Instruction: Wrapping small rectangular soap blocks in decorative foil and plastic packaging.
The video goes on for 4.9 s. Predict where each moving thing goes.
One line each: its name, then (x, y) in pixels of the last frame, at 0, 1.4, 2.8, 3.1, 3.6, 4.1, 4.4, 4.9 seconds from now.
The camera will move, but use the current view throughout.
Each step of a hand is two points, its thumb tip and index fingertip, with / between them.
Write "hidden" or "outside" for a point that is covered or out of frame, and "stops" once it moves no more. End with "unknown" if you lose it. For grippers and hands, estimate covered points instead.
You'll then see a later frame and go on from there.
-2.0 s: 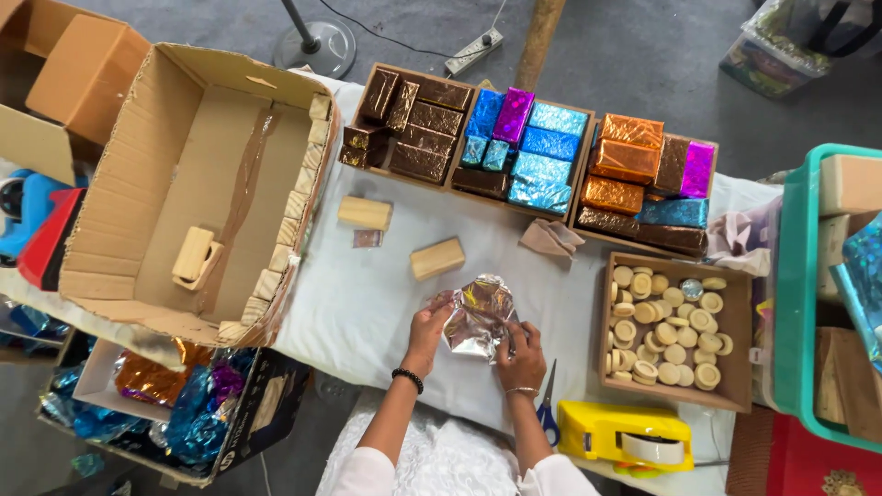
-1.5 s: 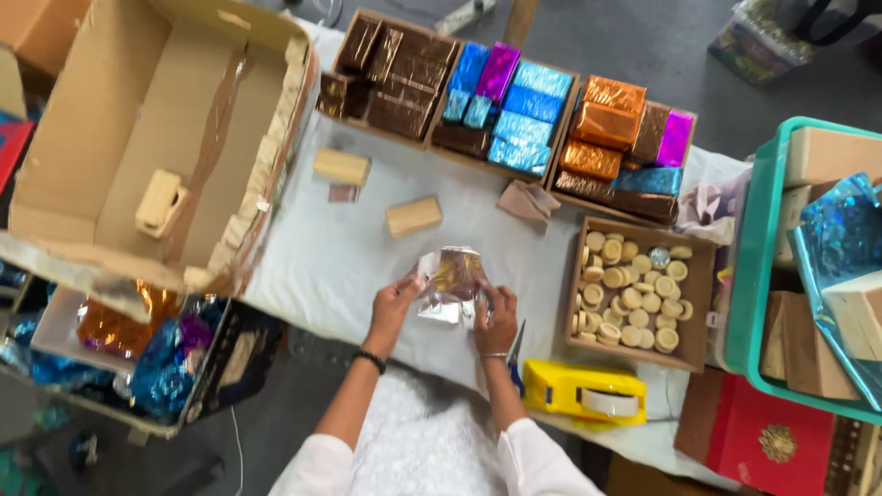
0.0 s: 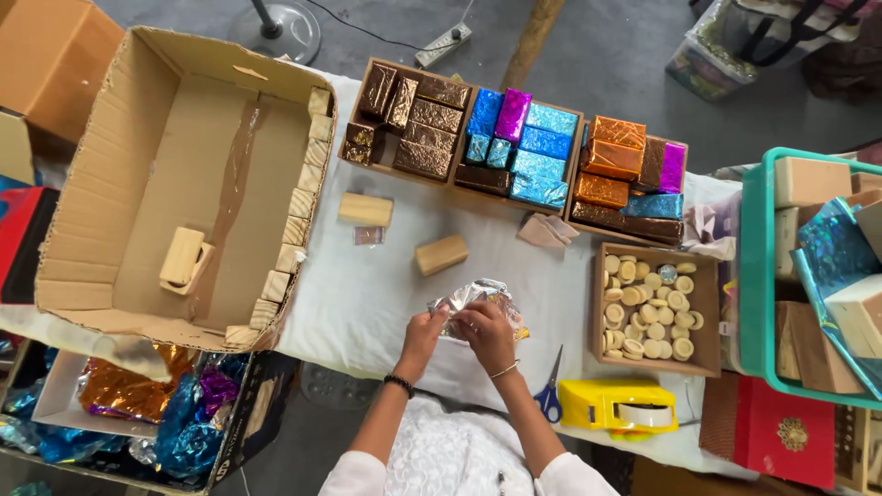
purple and silver foil sheet: (478, 306) (487, 318) (455, 273) (451, 273) (436, 280) (448, 280) (465, 307) (495, 332)
left hand: (444, 307)/(440, 332) (462, 302)/(454, 322) (419, 273)/(432, 291) (421, 274)/(435, 290) (414, 290)/(420, 309) (426, 297)/(434, 308) (466, 344)/(472, 340) (462, 345)/(463, 342)
right hand: (459, 323)/(458, 315) (466, 338)/(465, 330) (552, 434)/(561, 426) (577, 478)/(576, 466) (592, 482)/(596, 464) (580, 465)/(587, 457) (482, 364)/(495, 306) (510, 297)/(503, 290)

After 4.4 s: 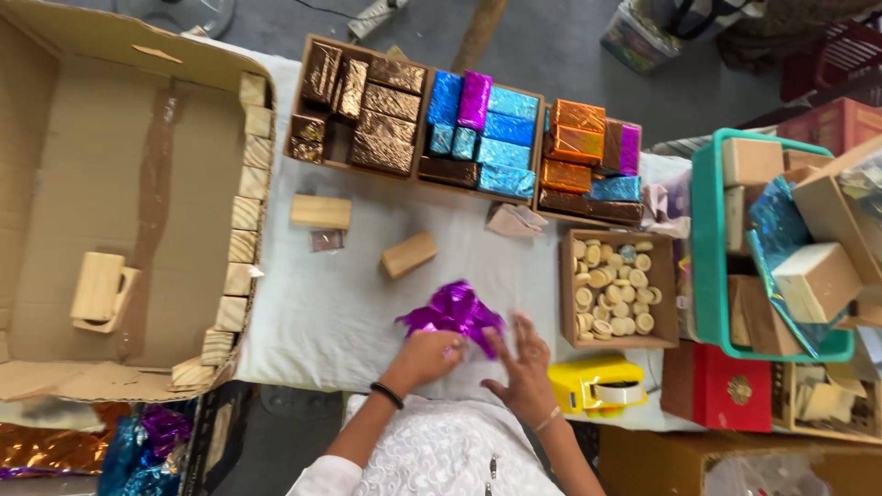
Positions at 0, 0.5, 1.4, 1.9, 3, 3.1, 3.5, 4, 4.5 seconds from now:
purple and silver foil sheet: (453, 316) (486, 338) (451, 308) (446, 275) (444, 268) (448, 264) (450, 264) (449, 279) (454, 265)
pale rectangular block: (408, 255) (408, 255) (420, 240) (524, 286) (469, 258) (444, 266) (444, 278) (444, 277) (456, 281)
left hand: (459, 355)/(464, 349) (453, 355)/(453, 350) (428, 323)/(438, 314) (433, 308)/(431, 273) (431, 316)/(421, 268) (432, 313)/(420, 267) (431, 320)/(410, 263) (421, 341)/(424, 312) (427, 311)/(432, 300)
right hand: (480, 378)/(493, 320) (498, 301)/(490, 294) (421, 268)/(427, 238) (517, 302)/(536, 282) (467, 277)/(478, 257) (459, 290)/(451, 263) (452, 296)/(446, 261) (454, 306)/(445, 257) (488, 300)/(491, 290)

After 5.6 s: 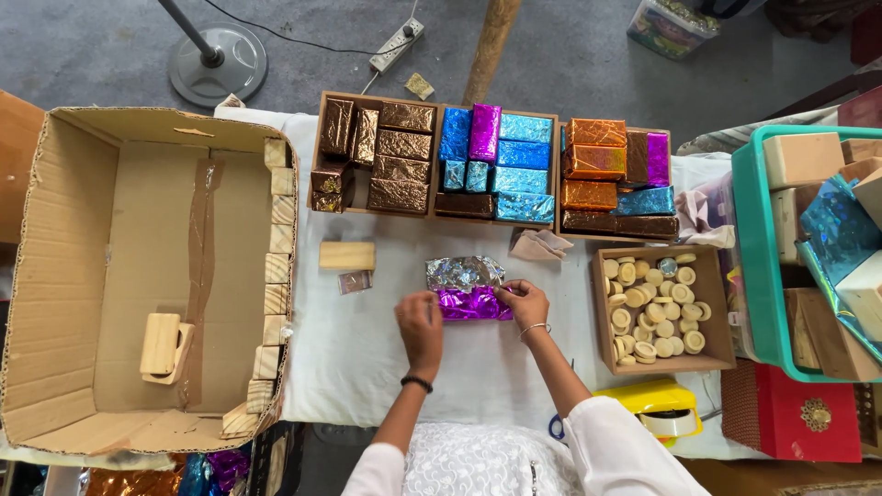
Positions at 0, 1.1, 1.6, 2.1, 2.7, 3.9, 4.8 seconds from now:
purple and silver foil sheet: (467, 289) (476, 288) (478, 294) (472, 306) (465, 307) (465, 313) (471, 307)
left hand: (436, 300)/(431, 298) (450, 308)/(475, 283) (456, 300)/(468, 287) (450, 308)/(448, 286) (454, 324)/(461, 301) (456, 342)/(461, 314) (454, 323)/(453, 320)
right hand: (496, 289)/(502, 288) (475, 264)/(472, 259) (477, 285)/(477, 276) (481, 318)/(480, 307) (477, 322)/(478, 316) (480, 325)/(479, 320) (670, 414)/(674, 406)

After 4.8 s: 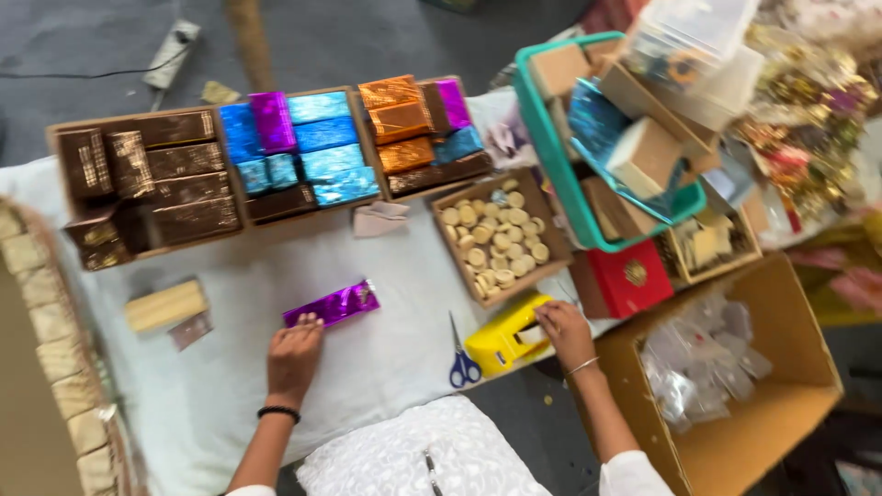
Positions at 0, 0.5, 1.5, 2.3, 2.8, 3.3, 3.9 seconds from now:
left hand: (321, 329)/(320, 326) (320, 326)/(320, 323) (321, 322)/(325, 316) (317, 329)/(320, 323) (320, 328)/(314, 296) (313, 334)/(319, 302) (324, 325)/(326, 308)
right hand: (538, 318)/(538, 309) (518, 360)/(515, 359) (497, 354)/(512, 362) (423, 389)/(435, 373) (330, 288)/(339, 279) (325, 278)/(348, 276) (331, 295)/(354, 282)

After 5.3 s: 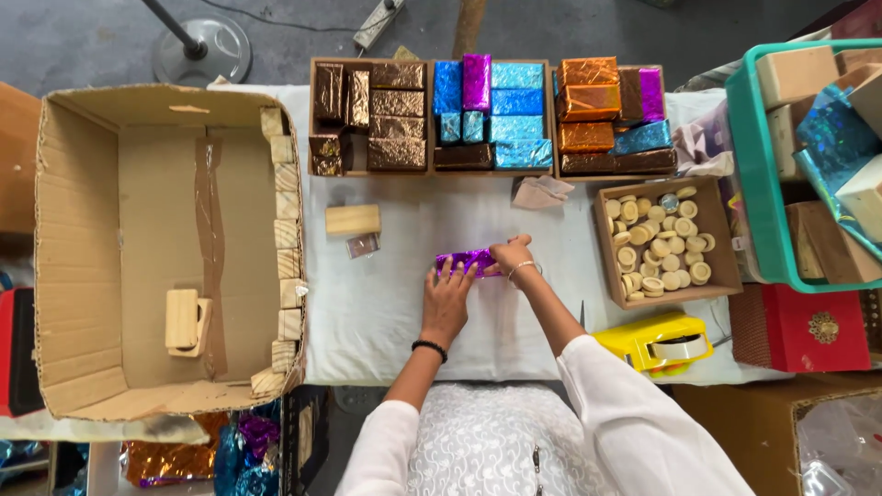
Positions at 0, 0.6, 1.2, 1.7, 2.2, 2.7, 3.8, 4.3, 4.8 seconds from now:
left hand: (457, 292)/(471, 264) (454, 296)/(478, 264) (442, 308)/(478, 281) (445, 310)/(478, 283) (439, 320)/(471, 289) (465, 272)/(470, 250) (461, 277)/(465, 277) (500, 286)/(488, 253) (483, 263)/(479, 262)
right hand: (493, 250)/(510, 241) (514, 255)/(527, 245) (536, 299)/(540, 299) (535, 299)/(538, 299) (535, 305)/(540, 305) (533, 295)/(541, 285) (498, 268)/(502, 251) (514, 258)/(510, 253) (492, 276)/(498, 262)

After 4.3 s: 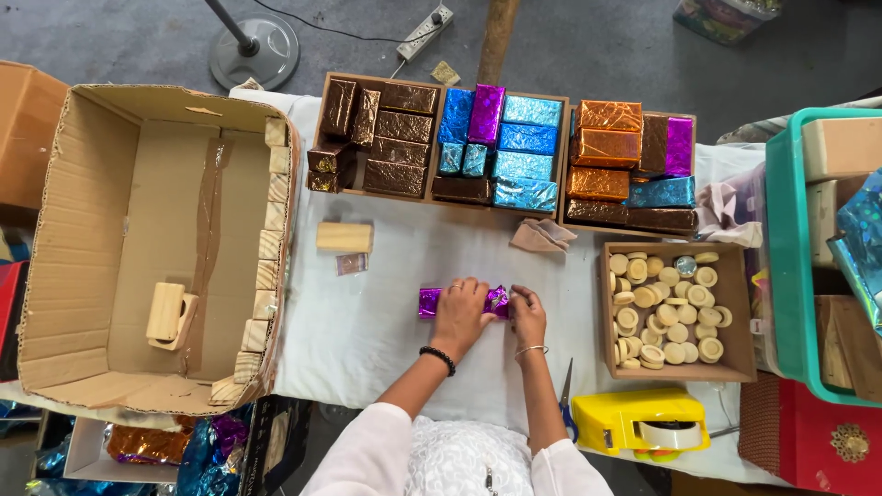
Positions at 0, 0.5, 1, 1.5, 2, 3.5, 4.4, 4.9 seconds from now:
purple and silver foil sheet: (466, 302) (468, 302) (467, 301) (472, 303) (467, 301) (478, 306) stops
left hand: (491, 320)/(483, 285) (479, 293)/(476, 291) (479, 291)/(477, 290) (464, 328)/(454, 282) (434, 297)/(405, 286) (445, 303)/(438, 302) (485, 311)/(479, 287) (480, 301)/(481, 291)
right hand: (513, 292)/(512, 286) (486, 308)/(496, 294) (526, 287)/(517, 295) (503, 309)/(496, 279) (533, 290)/(527, 285) (508, 310)/(518, 300) (499, 314)/(502, 287) (493, 296)/(496, 286)

